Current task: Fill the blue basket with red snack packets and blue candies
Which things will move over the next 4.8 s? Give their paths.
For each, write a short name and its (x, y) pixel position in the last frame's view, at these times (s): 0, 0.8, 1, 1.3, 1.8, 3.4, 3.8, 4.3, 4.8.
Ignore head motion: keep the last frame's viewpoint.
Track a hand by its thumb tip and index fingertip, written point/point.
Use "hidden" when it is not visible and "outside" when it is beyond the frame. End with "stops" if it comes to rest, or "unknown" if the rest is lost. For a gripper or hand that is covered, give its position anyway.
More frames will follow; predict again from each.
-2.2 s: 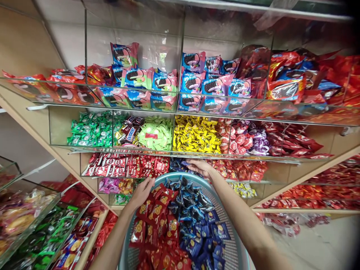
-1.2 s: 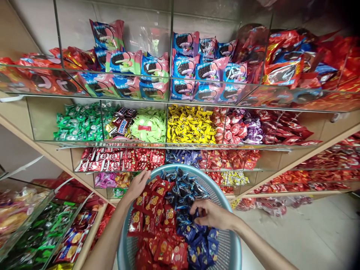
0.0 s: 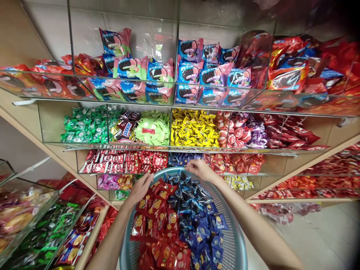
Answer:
blue plastic basket: (183, 229) (177, 223) (177, 222) (177, 221) (181, 225) (182, 228) (181, 223) stops
dark blue wrapped candies: hidden hidden hidden hidden (183, 160) (191, 203) hidden hidden hidden
right hand: (186, 170)/(188, 172) (168, 165)/(170, 165) (169, 168)/(171, 167) (172, 164)/(174, 164) (187, 157)/(187, 157) (198, 211)/(187, 202) (177, 163)/(173, 159) (172, 167)/(166, 159) (173, 163)/(172, 158)

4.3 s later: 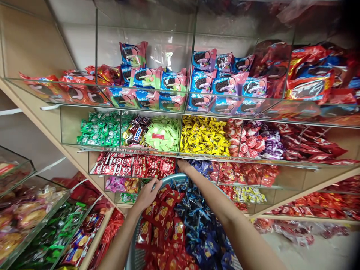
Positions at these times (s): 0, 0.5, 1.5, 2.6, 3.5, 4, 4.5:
blue plastic basket: (186, 232) (188, 232) (191, 240) (191, 242) (184, 229) stops
dark blue wrapped candies: hidden (181, 164) (206, 199) hidden hidden hidden hidden
right hand: (179, 173)/(173, 164) (180, 168)/(179, 163) (207, 203)/(204, 192) (202, 213)/(197, 195) unknown

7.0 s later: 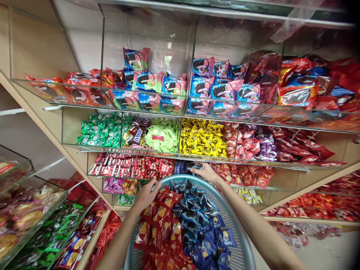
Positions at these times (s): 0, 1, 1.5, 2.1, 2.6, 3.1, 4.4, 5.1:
blue plastic basket: (188, 233) (187, 236) (188, 238) (189, 241) (184, 228) (184, 229) (187, 241) (188, 242)
dark blue wrapped candies: (195, 167) (195, 200) hidden hidden hidden hidden hidden hidden
right hand: (191, 169)/(192, 165) (195, 207)/(191, 194) (196, 190)/(194, 187) (181, 202)/(177, 193) (181, 156)/(180, 154) unknown

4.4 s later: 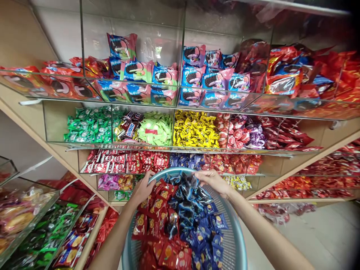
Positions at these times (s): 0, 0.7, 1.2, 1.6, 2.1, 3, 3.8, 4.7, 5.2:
blue plastic basket: (184, 228) (184, 229) (184, 229) (183, 231) (178, 233) (177, 237) (176, 239) (176, 236) (176, 239)
left hand: (155, 179)/(156, 177) (155, 180)/(157, 178) (158, 181)/(155, 184) (157, 184)/(153, 189) (150, 189)/(148, 193) stops
right hand: (198, 175)/(193, 173) (199, 173)/(194, 171) (203, 170)/(199, 170) (206, 176)/(202, 181) (200, 172)/(199, 178) (197, 163)/(196, 163) (210, 231)/(205, 223) (198, 166)/(196, 166) (209, 169)/(207, 168)

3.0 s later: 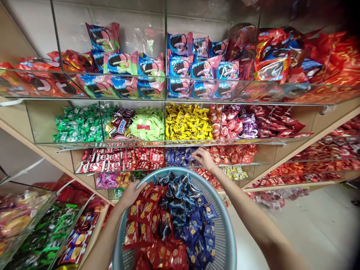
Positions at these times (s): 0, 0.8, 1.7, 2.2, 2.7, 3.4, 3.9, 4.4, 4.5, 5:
right hand: (192, 156)/(192, 157) (204, 220)/(200, 213) (193, 159)/(192, 159) (203, 162)/(202, 161) (200, 187)/(194, 183) (188, 193)/(184, 187) (182, 161)/(181, 159) unknown

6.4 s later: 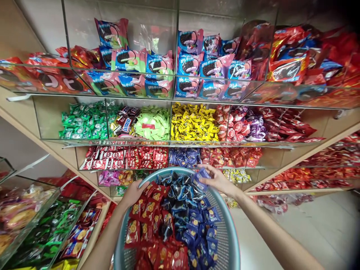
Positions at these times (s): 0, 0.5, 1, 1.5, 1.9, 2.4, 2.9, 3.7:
blue plastic basket: (177, 227) (176, 230) (176, 230) (176, 230) (176, 225) (173, 214) (173, 212) (177, 214)
blue candy packet: (201, 177) (198, 209) (204, 205) hidden hidden hidden hidden hidden
right hand: (201, 179)/(198, 166) (200, 218)/(193, 209) (207, 200)/(200, 200) (208, 235)/(197, 225) (200, 184)/(194, 179) (169, 162)/(166, 150) unknown

